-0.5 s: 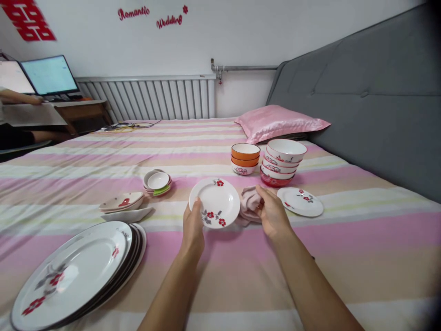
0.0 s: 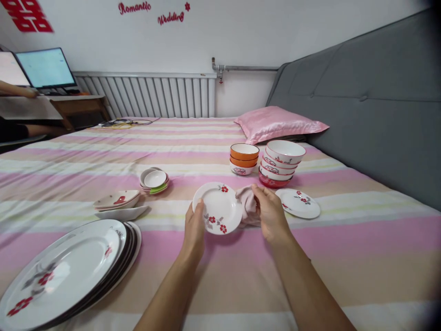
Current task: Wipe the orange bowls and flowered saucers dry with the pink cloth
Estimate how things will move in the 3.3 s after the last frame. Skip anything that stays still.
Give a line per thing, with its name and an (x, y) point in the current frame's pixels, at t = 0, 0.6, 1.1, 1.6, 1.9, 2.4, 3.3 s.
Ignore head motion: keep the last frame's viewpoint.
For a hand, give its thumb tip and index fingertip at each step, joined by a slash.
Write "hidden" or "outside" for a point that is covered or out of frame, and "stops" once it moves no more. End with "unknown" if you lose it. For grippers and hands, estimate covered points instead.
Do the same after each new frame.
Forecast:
small white saucer with red flowers: (218, 208) (218, 211) (213, 208) (213, 209) (216, 212) (210, 212) (206, 208)
pink cloth: (248, 204) (261, 205) (265, 179) (257, 195) (252, 196) (233, 204) (242, 205)
left hand: (202, 200)/(205, 196) (202, 201)/(205, 198) (197, 200)/(200, 197) (197, 200)/(200, 197) (201, 199)/(204, 198) (196, 198)/(205, 196) (188, 198)/(199, 195)
right hand: (250, 183)/(256, 197) (281, 179)/(279, 187) (306, 167)/(293, 164) (279, 173)/(276, 185) (266, 178)/(265, 188) (216, 209)/(208, 208) (211, 215)/(213, 187)

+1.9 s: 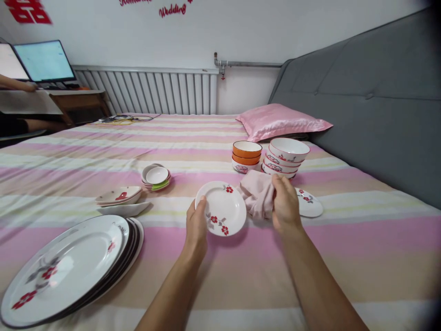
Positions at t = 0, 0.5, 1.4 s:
small white saucer with red flowers: (221, 209) (215, 208) (212, 204)
pink cloth: (257, 193) (239, 201) (248, 202)
left hand: (205, 196)/(208, 194) (200, 194)/(209, 193) (193, 194)/(203, 192)
right hand: (272, 175)/(271, 185) (222, 206)/(213, 204) (216, 211)/(218, 183)

